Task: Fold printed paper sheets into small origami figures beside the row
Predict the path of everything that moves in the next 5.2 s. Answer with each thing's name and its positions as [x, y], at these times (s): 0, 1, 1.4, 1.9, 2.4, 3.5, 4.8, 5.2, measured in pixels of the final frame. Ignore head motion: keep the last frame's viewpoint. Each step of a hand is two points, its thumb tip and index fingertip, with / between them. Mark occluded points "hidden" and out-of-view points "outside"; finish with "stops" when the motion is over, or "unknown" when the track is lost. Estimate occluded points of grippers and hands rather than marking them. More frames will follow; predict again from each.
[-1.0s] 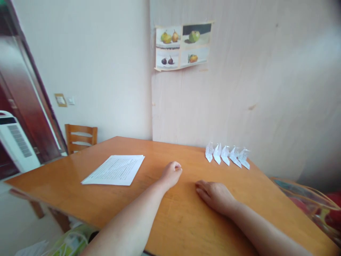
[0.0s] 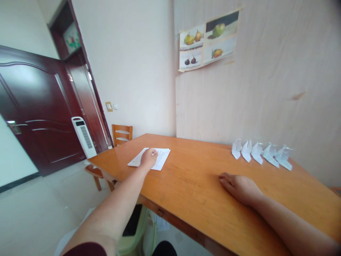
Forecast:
printed white paper sheet: [156, 158] [153, 156] [153, 155] [154, 153] [176, 145] [225, 186] [219, 182] [219, 182]
right hand: [223, 181]/[221, 180] [223, 181]/[220, 179] [223, 180]/[221, 179] [223, 180]/[220, 179] [223, 181]/[219, 179] [240, 174]/[235, 173] [234, 218]/[222, 184] [234, 214]/[222, 189]

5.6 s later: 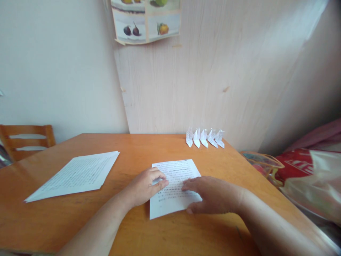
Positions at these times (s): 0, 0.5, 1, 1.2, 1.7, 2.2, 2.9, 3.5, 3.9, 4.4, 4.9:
printed white paper sheet: [174, 187] [177, 175] [179, 174] [179, 178] [173, 175] [171, 175] [178, 175] stops
left hand: [169, 182]/[168, 182] [158, 190]/[167, 173] [164, 182]/[168, 182] [162, 178]/[169, 176] [160, 165]/[163, 162] [162, 167]/[159, 162] [174, 182]/[181, 175] [171, 189]/[179, 179] [171, 191]/[179, 181] stops
right hand: [191, 212]/[182, 193] [189, 191]/[188, 196] [193, 171]/[196, 181] [198, 156]/[196, 166] [197, 162]/[193, 161] [180, 190]/[183, 187] [181, 198]/[181, 184] [181, 200]/[182, 184] [182, 198]/[182, 185] [179, 201]/[180, 182] [180, 201]/[182, 183]

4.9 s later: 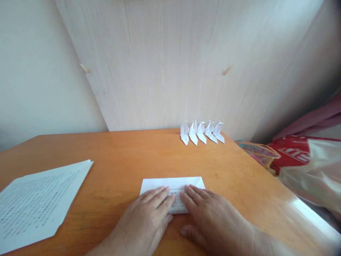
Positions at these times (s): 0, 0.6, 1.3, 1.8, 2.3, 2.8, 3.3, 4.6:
printed white paper sheet: [174, 191] [175, 192] [173, 193] [173, 195] [172, 198] [172, 198] [171, 201] [174, 199]
left hand: [166, 215]/[176, 197] [168, 217]/[177, 197] [170, 227]/[176, 197] outside/[177, 201] outside/[179, 203] outside/[180, 212] outside/[179, 211] outside/[179, 211]
right hand: [181, 230]/[181, 199] [185, 228]/[180, 197] [182, 255]/[182, 196] outside/[184, 194] outside/[186, 195] outside/[186, 197] outside/[184, 207] [199, 208]/[193, 186]

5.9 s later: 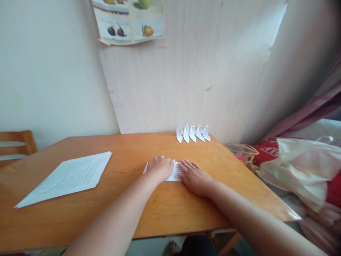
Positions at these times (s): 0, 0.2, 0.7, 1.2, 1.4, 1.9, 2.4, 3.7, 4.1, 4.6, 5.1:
printed white paper sheet: [174, 171] [173, 172] [170, 172] [171, 172] [170, 172] [163, 172] [166, 173] [173, 171] [170, 172] stops
left hand: [174, 161]/[169, 165] [178, 162]/[170, 163] [177, 164]/[169, 164] [170, 164]/[163, 155] [165, 164]/[159, 154] [152, 166]/[147, 154] [142, 165]/[138, 154] [171, 176]/[165, 163] [169, 173]/[165, 163] stops
right hand: [180, 175]/[179, 165] [179, 175]/[178, 164] [179, 176]/[179, 165] [180, 176]/[179, 165] [180, 176]/[179, 165] [180, 176]/[180, 165] [181, 176]/[180, 165] [186, 172]/[179, 166] [176, 176]/[173, 176] [171, 182]/[173, 182] [175, 183]/[179, 183]

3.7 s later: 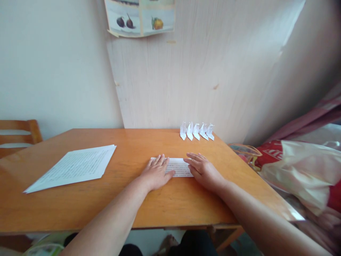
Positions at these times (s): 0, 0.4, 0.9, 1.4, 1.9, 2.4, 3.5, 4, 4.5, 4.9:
printed white paper sheet: [176, 167] [174, 167] [173, 167] [174, 167] [177, 167] [177, 166] [167, 167] stops
left hand: [175, 171]/[168, 159] [173, 169]/[168, 158] [170, 167]/[167, 157] [171, 167]/[169, 158] [171, 167]/[168, 158] [170, 167]/[168, 158] [158, 152]/[161, 150] [155, 147]/[161, 150] stops
right hand: [190, 169]/[183, 162] [180, 171]/[177, 172] [174, 177]/[176, 177] [178, 178]/[182, 178] [193, 179]/[198, 178] [201, 173]/[202, 174] [170, 178]/[170, 176] [163, 179]/[166, 180] unknown

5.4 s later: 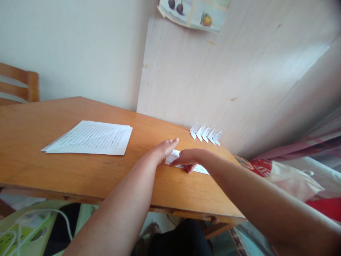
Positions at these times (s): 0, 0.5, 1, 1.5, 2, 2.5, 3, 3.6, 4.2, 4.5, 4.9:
printed white paper sheet: [179, 160] [185, 161] [184, 161] [186, 163] [186, 165] [191, 167] [193, 164] [187, 159] [184, 159] [185, 158] [185, 152]
left hand: [179, 138]/[177, 145] [180, 140]/[179, 149] [176, 137]/[173, 141] [178, 165]/[179, 148] [179, 165]/[179, 146] [184, 162]/[191, 145] [187, 151]/[190, 151] [177, 155]/[182, 152] [172, 153]/[177, 152] stops
right hand: [171, 167]/[179, 167] [198, 173]/[204, 172] [201, 156]/[200, 156] [193, 162]/[193, 156] [196, 159]/[193, 154] [199, 157]/[195, 146] [202, 148]/[195, 150] [197, 170]/[190, 156] [200, 182]/[190, 158] [200, 180]/[191, 157] [205, 175]/[197, 151]

